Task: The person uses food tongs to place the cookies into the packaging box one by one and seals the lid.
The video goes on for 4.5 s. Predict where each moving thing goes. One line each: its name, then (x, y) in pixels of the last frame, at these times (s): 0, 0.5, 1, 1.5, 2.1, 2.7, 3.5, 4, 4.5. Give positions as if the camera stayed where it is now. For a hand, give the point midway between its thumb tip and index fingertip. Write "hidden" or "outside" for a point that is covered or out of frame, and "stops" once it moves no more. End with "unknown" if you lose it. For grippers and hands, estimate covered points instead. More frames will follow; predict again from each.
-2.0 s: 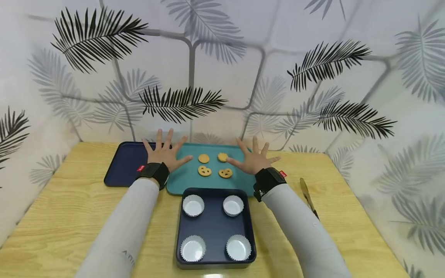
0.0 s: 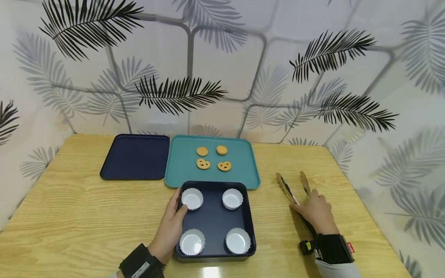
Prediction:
metal tongs with black handles: (300, 201) (300, 201) (290, 178) (263, 166) (245, 161) (239, 159) (239, 158) (241, 157) (227, 178)
round swirl cookie: (222, 150) (222, 150) (222, 150) (222, 150) (222, 150) (222, 150) (222, 149) (223, 145) (204, 165)
right hand: (295, 196) (298, 204) (287, 180) (264, 166) (247, 165) (244, 161) (244, 161) (245, 160) (239, 179)

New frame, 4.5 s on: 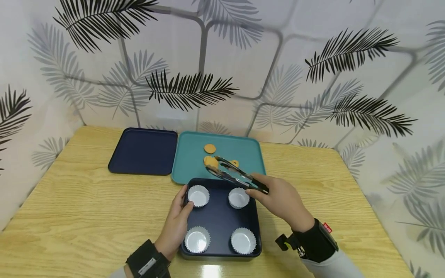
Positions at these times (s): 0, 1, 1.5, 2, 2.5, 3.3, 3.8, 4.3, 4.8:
metal tongs with black handles: (243, 180) (227, 202) (227, 201) (229, 201) (244, 189) (255, 174) (255, 175) (255, 176) (261, 175)
round swirl cookie: (212, 163) (198, 195) (200, 197) stops
right hand: (248, 179) (235, 201) (234, 200) (235, 200) (247, 188) (257, 176) (257, 177) (258, 178) (262, 175)

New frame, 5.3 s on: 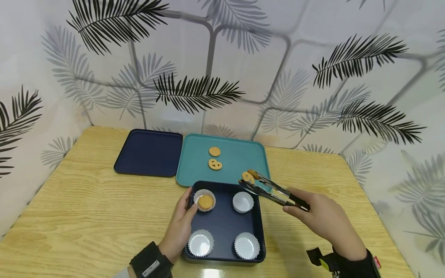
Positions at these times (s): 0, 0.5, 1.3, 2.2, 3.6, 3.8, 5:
metal tongs with black handles: (278, 194) (276, 210) (273, 209) (257, 181) (236, 172) (236, 172) (242, 235)
pretzel-shaped cookie: (248, 178) (245, 195) (239, 204) stops
pretzel-shaped cookie: (215, 164) (215, 164) (215, 164) (215, 164) (213, 165) (213, 165) (200, 234)
right hand: (280, 194) (277, 207) (275, 208) (260, 182) (241, 173) (241, 173) (248, 227)

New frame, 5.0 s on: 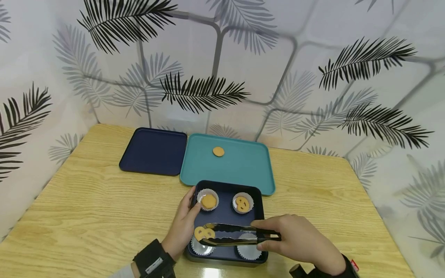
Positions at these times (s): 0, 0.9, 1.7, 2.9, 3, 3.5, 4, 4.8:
metal tongs with black handles: (245, 235) (246, 229) (256, 170) (238, 158) (238, 157) (238, 156) (246, 162) (297, 249)
pretzel-shaped cookie: (204, 233) (202, 247) stops
flat round cookie: (218, 151) (218, 151) (218, 151) (218, 150) (218, 150) (218, 149) (220, 153) (254, 239)
right hand: (251, 227) (252, 221) (260, 172) (245, 166) (244, 165) (243, 159) (252, 166) (300, 241)

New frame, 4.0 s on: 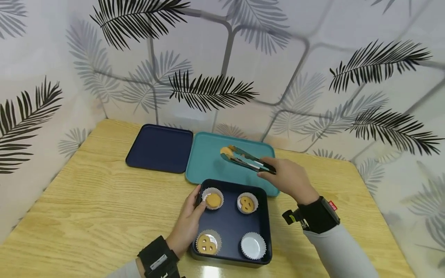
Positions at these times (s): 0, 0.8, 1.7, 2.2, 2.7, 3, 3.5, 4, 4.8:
metal tongs with black handles: (252, 162) (306, 258) (309, 251) (311, 201) (291, 197) (289, 197) (293, 199) stops
flat round cookie: (226, 152) (259, 240) (243, 251) stops
right hand: (258, 166) (305, 244) (304, 241) (304, 198) (289, 194) (286, 195) (289, 193) (261, 202) (261, 205)

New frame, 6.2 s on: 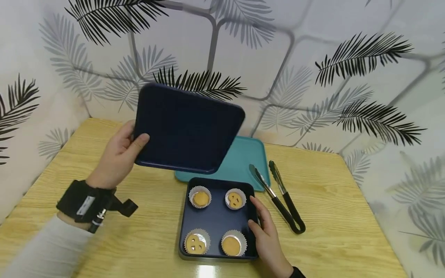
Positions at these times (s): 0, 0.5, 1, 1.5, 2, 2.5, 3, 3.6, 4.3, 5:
navy square lid: (186, 129) (235, 207) (232, 203) (224, 213) (222, 217) (222, 215) (220, 215) (220, 214) (214, 223) (219, 215)
left hand: (159, 129) (206, 197) (198, 181) (209, 200) (205, 203) (204, 201) (202, 198) (202, 188) (201, 174) (211, 168)
right hand: (249, 202) (274, 188) (266, 196) (258, 207) (255, 212) (248, 192) (244, 183) (245, 181) (238, 181) (244, 179)

